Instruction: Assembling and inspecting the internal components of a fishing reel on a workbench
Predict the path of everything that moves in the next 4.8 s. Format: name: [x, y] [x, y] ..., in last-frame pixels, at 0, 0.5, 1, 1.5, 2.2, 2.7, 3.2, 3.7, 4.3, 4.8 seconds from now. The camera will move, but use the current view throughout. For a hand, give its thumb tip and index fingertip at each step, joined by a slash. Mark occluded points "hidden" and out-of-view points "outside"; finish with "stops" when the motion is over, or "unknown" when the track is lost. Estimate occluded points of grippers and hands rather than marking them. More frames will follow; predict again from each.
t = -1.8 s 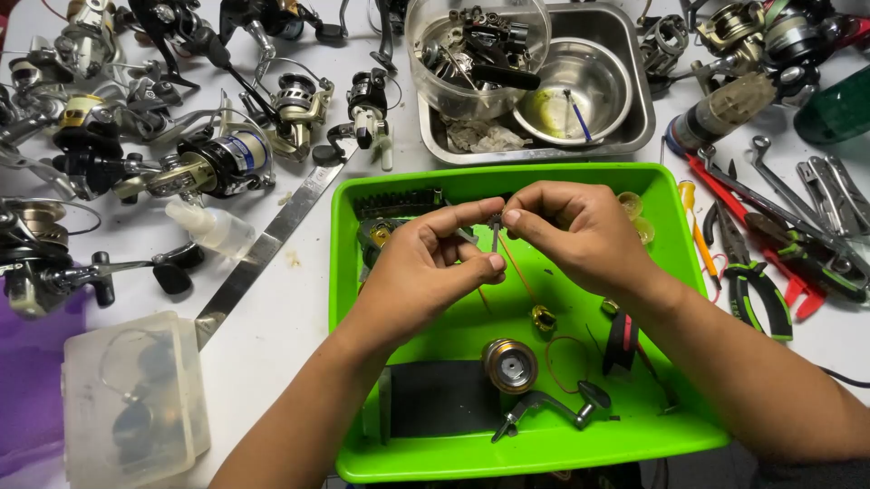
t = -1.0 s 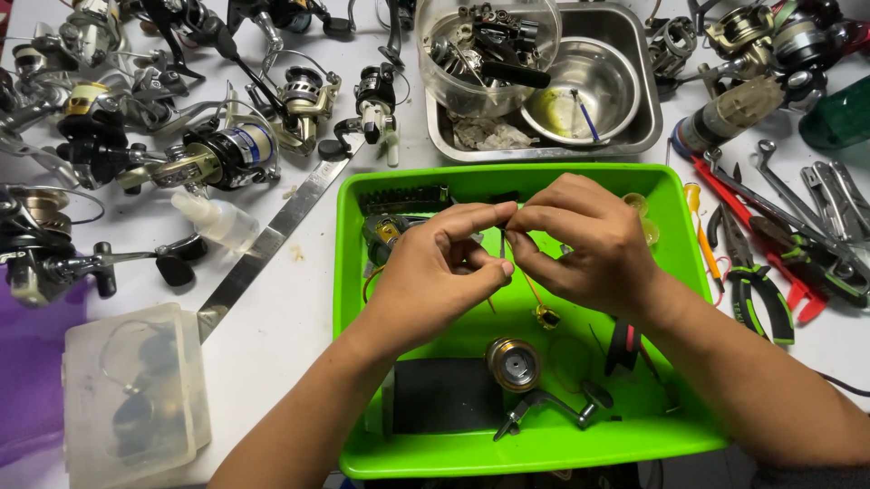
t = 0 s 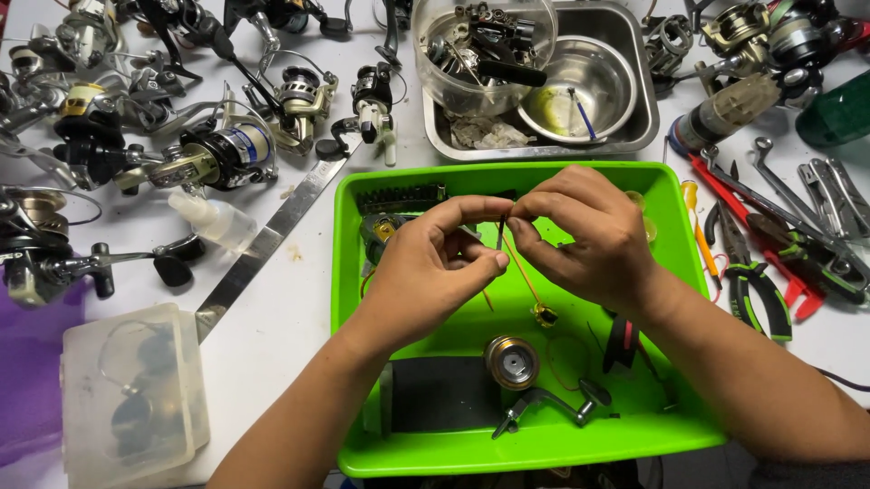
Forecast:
right hand: [516, 210]/[514, 216] [517, 208]/[514, 215] [508, 218]/[509, 224] [516, 211]/[516, 221] [509, 216]/[512, 226] [510, 213]/[513, 223] [508, 212]/[508, 224] [514, 206]/[513, 217] [501, 220]/[504, 228] [499, 223]/[504, 229]

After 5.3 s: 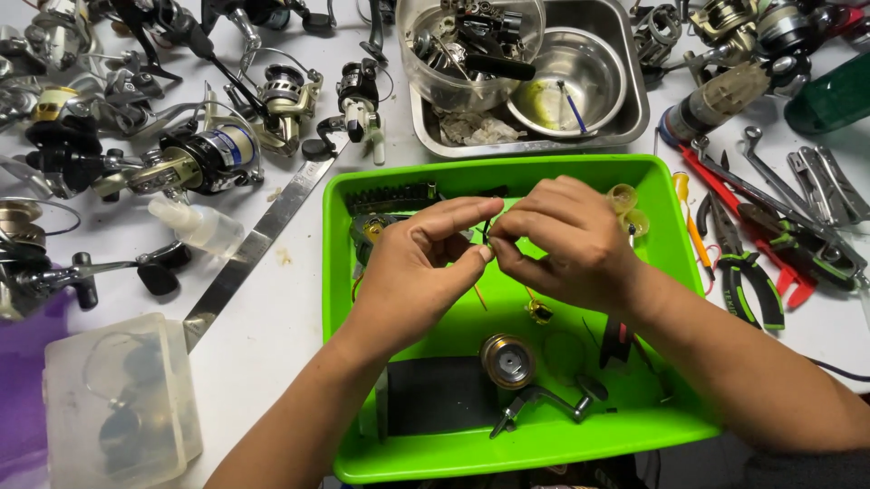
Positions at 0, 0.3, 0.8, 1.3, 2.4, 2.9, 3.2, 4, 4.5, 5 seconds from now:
thin metal reel shaft with small end block: [485, 232] [485, 233] [486, 239] [485, 230] [507, 204] [500, 220] [489, 233] [505, 211] [491, 221] [487, 225]
left hand: [484, 252]/[495, 201] [484, 251]/[497, 198] [486, 252]/[497, 200] [484, 249]/[492, 195] [482, 230]/[479, 190] [481, 235]/[503, 203] [493, 238]/[505, 218] [476, 221]/[480, 188] [499, 240]/[504, 200] [493, 239]/[501, 202]
right hand: [489, 228]/[494, 236] [492, 224]/[496, 230] [497, 217]/[492, 227] [495, 210]/[496, 219] [508, 217]/[518, 218] [503, 234]/[509, 226] [503, 234]/[508, 226] [509, 215]/[527, 180] [499, 224]/[502, 207] [493, 224]/[493, 212]

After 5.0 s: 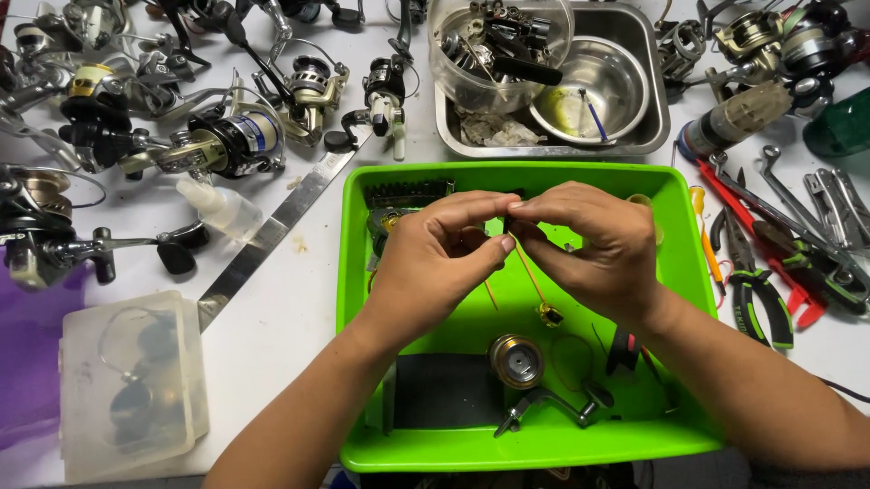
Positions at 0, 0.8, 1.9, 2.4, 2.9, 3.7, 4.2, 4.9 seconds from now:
left hand: [510, 240]/[521, 204] [512, 250]/[525, 207] [514, 251]/[519, 215] [507, 247]/[522, 208] [500, 248]/[524, 203] [495, 250]/[524, 205] stops

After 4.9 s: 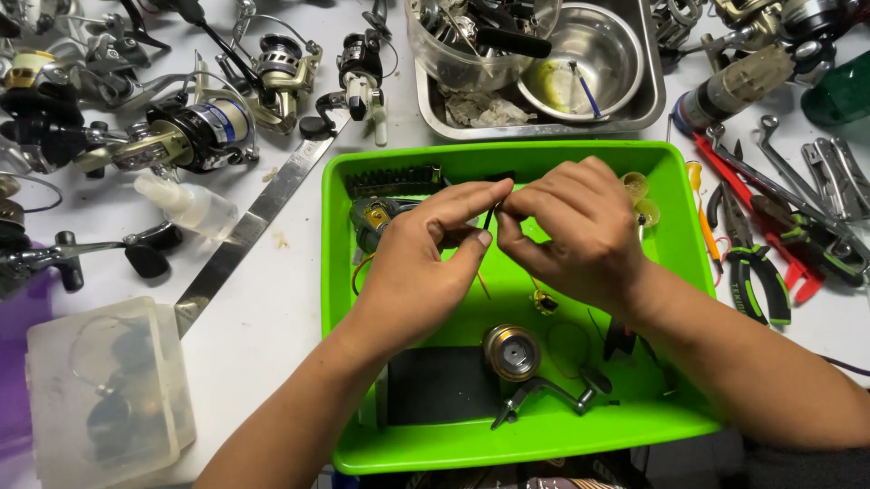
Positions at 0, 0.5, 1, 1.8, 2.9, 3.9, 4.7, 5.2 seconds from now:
right hand: [502, 200]/[513, 211] [498, 209]/[511, 217] [491, 223]/[507, 229] [511, 196]/[520, 208] [507, 201]/[517, 212] [503, 209]/[512, 221] [517, 194]/[521, 206] [501, 210]/[507, 225]

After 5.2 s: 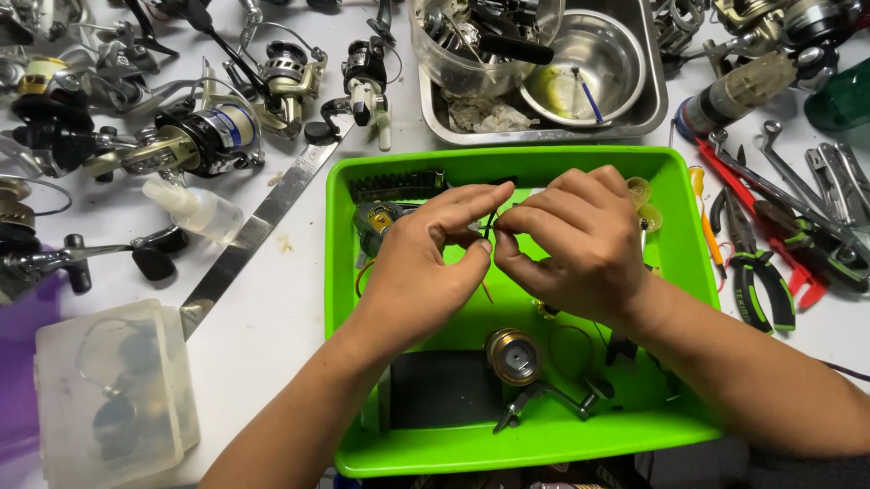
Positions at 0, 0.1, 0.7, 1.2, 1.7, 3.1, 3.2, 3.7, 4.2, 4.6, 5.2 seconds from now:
left hand: [475, 247]/[514, 188] [475, 247]/[514, 187] [475, 250]/[517, 191] [475, 250]/[517, 194] [477, 253]/[517, 198] [477, 253]/[518, 196] [478, 253]/[517, 198] [482, 256]/[519, 202] [480, 252]/[513, 188] [495, 249]/[512, 197] [499, 237]/[520, 202]
right hand: [502, 213]/[508, 229] [497, 217]/[504, 229] [507, 202]/[521, 215] [495, 217]/[513, 229] [489, 230]/[506, 240] [498, 211]/[516, 224] [494, 219]/[515, 231] [490, 235]/[510, 247] [499, 209]/[514, 226] [514, 204]/[522, 214] [513, 206]/[522, 219]

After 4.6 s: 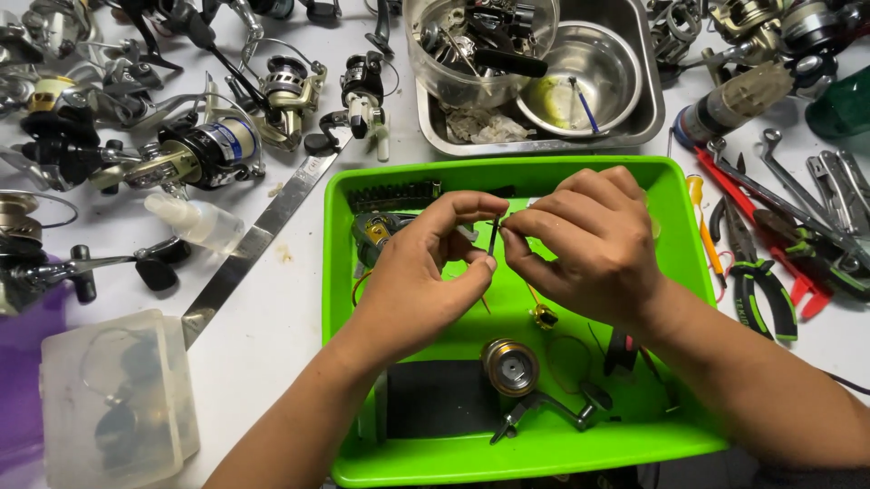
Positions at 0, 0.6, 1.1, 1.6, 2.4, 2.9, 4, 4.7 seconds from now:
thin metal reel shaft with small end block: [493, 236] [494, 226] [491, 234] [493, 233] [504, 227] [502, 231] [505, 240] [517, 212]
left hand: [488, 261]/[504, 209] [492, 249]/[513, 214] [489, 254]/[509, 206] [493, 252]/[513, 203] [491, 253]/[463, 144] [485, 262]/[466, 149] [478, 271]/[484, 162] [496, 232]/[503, 195]
right hand: [506, 217]/[515, 227] [506, 219]/[514, 231] [501, 218]/[512, 228] [506, 212]/[517, 226] [528, 198]/[535, 212] [526, 209]/[518, 194] [563, 163]/[568, 182] [520, 214]/[516, 177]

